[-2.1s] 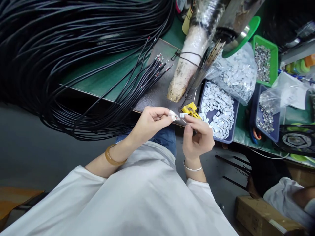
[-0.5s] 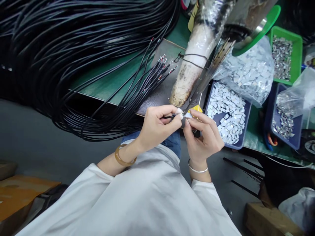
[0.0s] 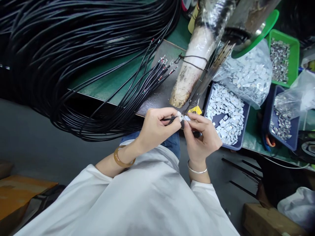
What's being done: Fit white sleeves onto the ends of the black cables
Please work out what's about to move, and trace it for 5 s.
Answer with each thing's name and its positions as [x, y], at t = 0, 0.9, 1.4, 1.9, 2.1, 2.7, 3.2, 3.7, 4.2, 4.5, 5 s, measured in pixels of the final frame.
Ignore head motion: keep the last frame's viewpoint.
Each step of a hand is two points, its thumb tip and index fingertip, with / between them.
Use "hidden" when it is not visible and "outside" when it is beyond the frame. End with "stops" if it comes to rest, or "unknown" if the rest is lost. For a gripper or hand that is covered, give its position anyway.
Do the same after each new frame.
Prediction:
black cable: hidden [135, 89] [159, 150] [163, 127] [163, 127] [171, 127] [169, 132] [166, 129] [164, 122] [166, 120] [168, 117]
small white sleeve: hidden hidden hidden hidden [226, 124] [187, 122] [181, 124] [185, 120] [187, 119] [185, 118] [188, 114]
thin solder wire: [198, 105] hidden hidden hidden hidden [197, 108] [194, 110] [191, 116] [188, 121] [186, 125] [197, 108]
left hand: [179, 119]/[179, 125] [142, 93]/[141, 82] [173, 157]/[178, 158] [176, 131]/[178, 126] [180, 131]/[175, 128] [192, 135]/[184, 131] [188, 140]/[183, 138] [185, 132]/[181, 132] [187, 124]/[183, 125] [187, 124]/[183, 125] [183, 117]/[183, 121]
right hand: [185, 122]/[186, 124] [221, 120]/[223, 124] [222, 123]/[222, 125] [224, 124]/[220, 124] [227, 120]/[225, 121] [190, 128]/[189, 127] [186, 130]/[185, 131] [187, 129]/[186, 128] [189, 128]/[189, 129] [184, 128]/[186, 132] [186, 126]/[187, 126]

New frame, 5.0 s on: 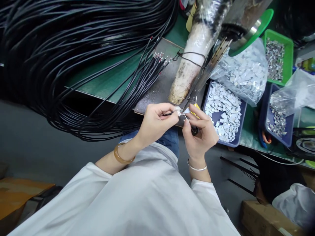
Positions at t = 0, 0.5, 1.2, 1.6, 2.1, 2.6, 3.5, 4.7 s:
black cable: [167, 114] [167, 114] [166, 120] [167, 119] [167, 114] [169, 132] hidden hidden
black cable: hidden hidden hidden hidden hidden hidden [121, 97] [166, 125]
small white sleeve: [187, 111] [186, 112] [182, 119] [186, 119] [186, 113] [186, 134] hidden hidden
thin solder wire: [195, 105] [194, 106] [193, 108] [196, 106] [192, 106] [236, 130] hidden [195, 105]
left hand: [181, 114]/[181, 118] [180, 114]/[180, 119] [180, 123]/[175, 128] [180, 120]/[180, 125] [180, 116]/[182, 118] [178, 135]/[181, 134] [126, 96]/[126, 98] [184, 126]/[182, 127]
right hand: [185, 123]/[186, 122] [184, 121]/[185, 121] [185, 122]/[186, 123] [186, 123]/[188, 122] [183, 120]/[183, 121] [242, 140]/[255, 132] [220, 125]/[225, 126] [185, 124]/[183, 123]

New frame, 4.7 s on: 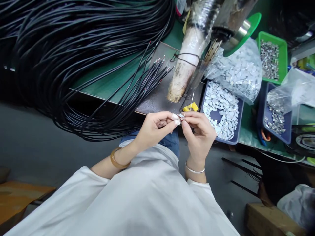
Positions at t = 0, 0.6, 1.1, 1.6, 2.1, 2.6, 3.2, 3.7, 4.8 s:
black cable: [165, 123] [166, 129] [164, 118] [164, 114] [166, 112] [164, 114] [165, 114] [165, 115] hidden
small white sleeve: [181, 116] [181, 118] [181, 119] [182, 112] [185, 109] [183, 112] [183, 112] [183, 113] hidden
left hand: [182, 123]/[181, 124] [183, 136]/[182, 135] [179, 121]/[178, 122] [179, 115]/[179, 117] [178, 111]/[178, 116] [177, 114]/[178, 118] [177, 113]/[180, 116] [175, 115]/[178, 119] [131, 88]/[128, 90]

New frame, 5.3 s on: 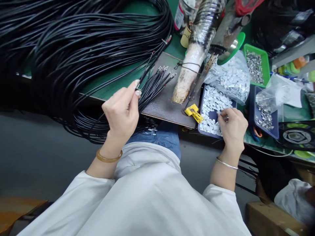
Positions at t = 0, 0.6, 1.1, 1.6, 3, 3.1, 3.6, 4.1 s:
black cable: [138, 85] [162, 162] [173, 121] [172, 123] [170, 112] [171, 112] [171, 113] [171, 115]
small white sleeve: hidden [213, 118] [186, 117] [183, 118] [187, 110] [188, 109] [188, 110] [187, 113]
left hand: [138, 91]/[142, 82] [182, 167]/[172, 178] [194, 126]/[184, 127] [190, 127]/[180, 134] [182, 112]/[184, 114] [182, 111]/[184, 114] [181, 113]/[183, 114] [182, 114]/[184, 118]
right hand: [221, 116]/[222, 118] [216, 117]/[220, 122] [188, 121]/[186, 122] [185, 124]/[184, 123] [186, 119]/[187, 118] stops

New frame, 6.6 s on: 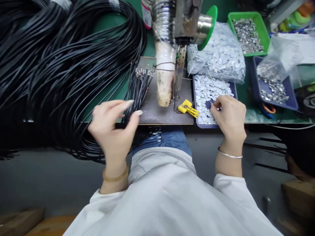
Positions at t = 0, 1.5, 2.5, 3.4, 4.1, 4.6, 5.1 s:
black cable: hidden [170, 141] [166, 128] [159, 120] [162, 116] [162, 117] [162, 119]
small white sleeve: hidden hidden [177, 118] [176, 114] [178, 109] [178, 110] [178, 114]
thin solder wire: hidden [208, 107] hidden [182, 105] [181, 101] [180, 104] [181, 106]
left hand: [143, 113]/[138, 103] [187, 144]/[181, 143] [183, 130]/[181, 134] [178, 117]/[175, 117] [172, 112]/[174, 113] [172, 114]/[175, 114] [172, 118]/[175, 119]
right hand: [215, 106]/[216, 109] [208, 110]/[213, 115] [180, 124]/[178, 124] [180, 123]/[180, 123] [179, 120]/[179, 119] [178, 116]/[178, 116] [192, 118]/[193, 116]

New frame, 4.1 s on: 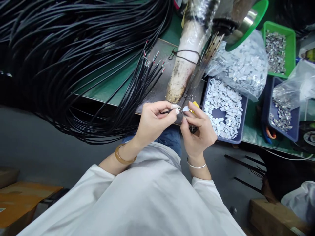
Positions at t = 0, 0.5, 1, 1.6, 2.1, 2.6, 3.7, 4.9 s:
black cable: [166, 111] [165, 113] [165, 115] [165, 113] [165, 114] [165, 112] [164, 115] [164, 120]
small white sleeve: [186, 109] [185, 111] [183, 114] [185, 111] [184, 113] [185, 111] [183, 113] [184, 119]
thin solder wire: [191, 102] [189, 105] [191, 107] [194, 104] [197, 102] [196, 106] [196, 98] hidden
left hand: [178, 111]/[180, 112] [178, 113]/[180, 114] [176, 117]/[178, 119] [178, 112]/[179, 115] [177, 115]/[179, 116] [178, 113]/[178, 115] [176, 115]/[176, 118] [177, 121]/[178, 124]
right hand: [183, 121]/[183, 120] [183, 117]/[184, 117] [198, 123]/[200, 122] [184, 117]/[186, 116] [215, 123]/[225, 117] [195, 121]/[199, 123] [183, 119]/[185, 121] [207, 123]/[206, 121]

